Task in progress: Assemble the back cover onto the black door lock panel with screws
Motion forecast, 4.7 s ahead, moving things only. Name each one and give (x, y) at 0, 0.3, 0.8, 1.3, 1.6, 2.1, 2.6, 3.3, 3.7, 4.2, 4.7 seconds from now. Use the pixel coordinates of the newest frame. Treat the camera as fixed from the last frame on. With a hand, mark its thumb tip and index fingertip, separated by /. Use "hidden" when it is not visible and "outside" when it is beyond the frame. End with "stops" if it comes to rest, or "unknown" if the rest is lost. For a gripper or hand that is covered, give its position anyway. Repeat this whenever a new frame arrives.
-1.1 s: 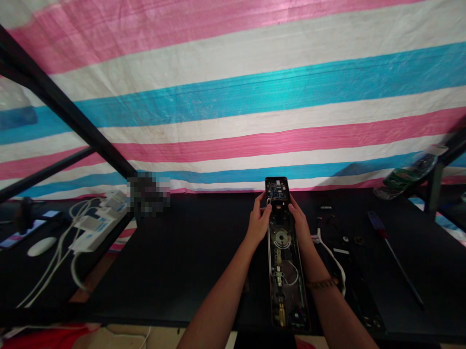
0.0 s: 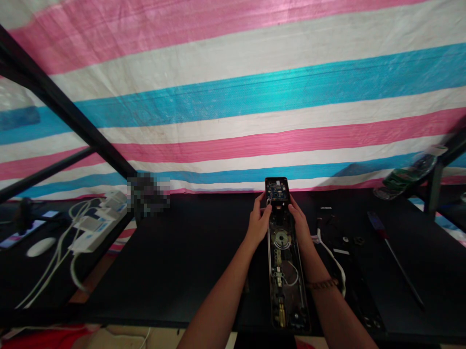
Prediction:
left hand: (271, 205)/(266, 194) (271, 205)/(267, 194) (271, 205)/(266, 194) (271, 205)/(266, 194) (271, 205)/(266, 194) (270, 205)/(266, 194) (271, 205)/(266, 194) (271, 205)/(266, 194) (270, 205)/(266, 194) (271, 205)/(266, 194) (216, 203)/(214, 198)

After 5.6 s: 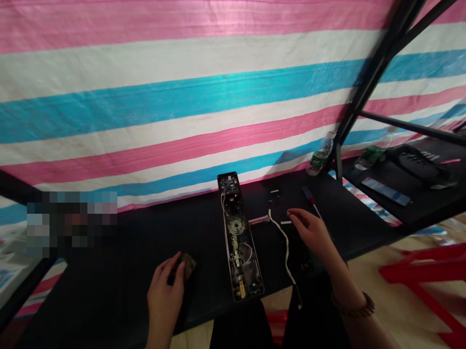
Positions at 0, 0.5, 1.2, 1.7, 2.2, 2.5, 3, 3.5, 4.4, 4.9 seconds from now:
small brass-colored metal plate: (187, 265) (199, 265) (209, 255) (239, 233) (238, 232) (238, 232) (238, 233) (238, 234) (234, 240) (236, 236)
left hand: (183, 263)/(181, 255) (194, 262)/(195, 252) (204, 252)/(205, 242) (237, 229)/(240, 219) (233, 236)/(225, 226) (233, 237)/(226, 228) (235, 238)/(227, 228) (235, 237)/(228, 228) (240, 240)/(227, 229) (238, 240)/(227, 229)
right hand: (290, 216)/(287, 211) (294, 208)/(292, 207) (235, 233)/(233, 223) (272, 210)/(269, 208) (228, 210)/(228, 210) (227, 213)/(225, 214) (227, 214)/(224, 214) (228, 215)/(226, 216) (232, 215)/(225, 205) (222, 198)/(221, 200)

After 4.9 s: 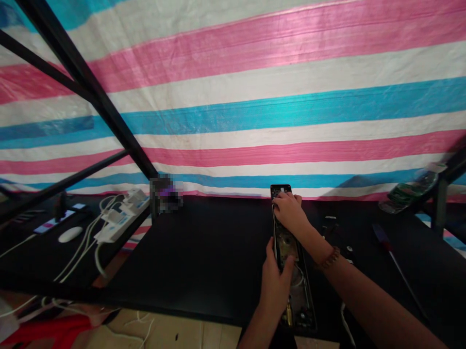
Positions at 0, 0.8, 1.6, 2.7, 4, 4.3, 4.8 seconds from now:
white connector cable: (344, 312) (344, 312) (344, 312) (344, 312) (324, 269) (335, 255) (322, 259)
right hand: (276, 205)/(273, 206) (275, 202)/(272, 204) (277, 204)/(273, 206) (326, 233)/(318, 221) (301, 204)/(300, 200) (291, 199)/(291, 203) (295, 202)/(290, 201)

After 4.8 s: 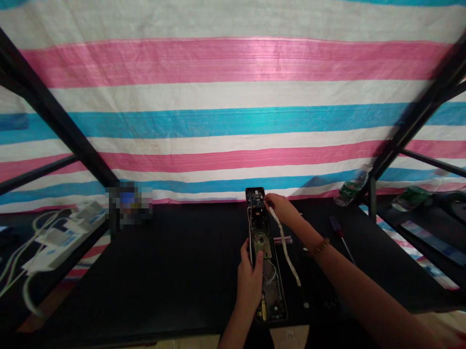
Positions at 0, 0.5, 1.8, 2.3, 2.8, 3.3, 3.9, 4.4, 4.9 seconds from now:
white connector cable: (285, 250) (277, 256) (277, 254) (276, 256) (281, 260) (275, 252) (280, 249) (278, 253) (277, 258)
right hand: (267, 204)/(263, 203) (266, 209)/(261, 210) (267, 208)/(263, 209) (267, 208)/(263, 209) (265, 213)/(255, 209) (268, 206)/(261, 204) (267, 205)/(260, 205) (267, 208)/(259, 205) (266, 209)/(259, 211)

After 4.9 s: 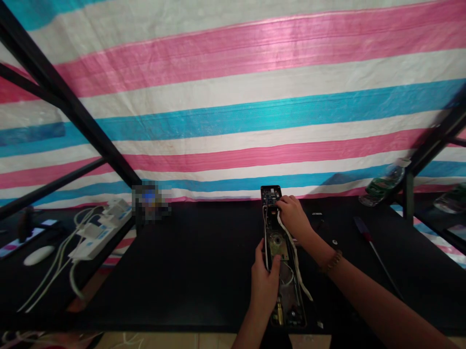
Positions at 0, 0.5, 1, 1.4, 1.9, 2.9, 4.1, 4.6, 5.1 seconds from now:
white connector cable: (296, 260) (295, 257) (293, 260) (293, 260) (294, 263) (294, 263) (293, 269) (293, 268) (293, 264)
flat black back cover: (339, 299) (339, 299) (339, 299) (339, 299) (339, 299) (339, 299) (355, 294) (350, 292) (350, 291)
left hand: (275, 253)/(266, 240) (277, 254)/(266, 240) (277, 254)/(266, 240) (277, 254)/(267, 239) (185, 211)/(181, 209) (271, 263)/(271, 253) (292, 289)/(302, 288) (294, 291)/(301, 280) (299, 282)/(293, 272)
right hand: (281, 208)/(275, 209) (283, 205)/(277, 207) (282, 208)/(277, 208) (282, 206)/(277, 208) (287, 212)/(283, 200) (347, 295)/(345, 274) (365, 322)/(359, 312) (361, 325)/(357, 303) (349, 318)/(357, 296)

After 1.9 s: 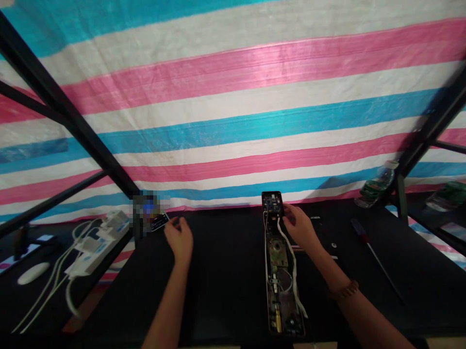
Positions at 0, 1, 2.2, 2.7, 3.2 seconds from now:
flat black back cover: (336, 305) (336, 305) (356, 299) (352, 298) (352, 297)
left hand: (185, 221)/(181, 219) (272, 271)/(272, 260) (293, 297)/(304, 295) (295, 298)/(302, 287) (299, 288)/(294, 279)
right hand: (286, 218)/(281, 207) (350, 301)/(347, 280) (370, 328)/(363, 319) (366, 332)/(361, 309) (353, 326)/(360, 302)

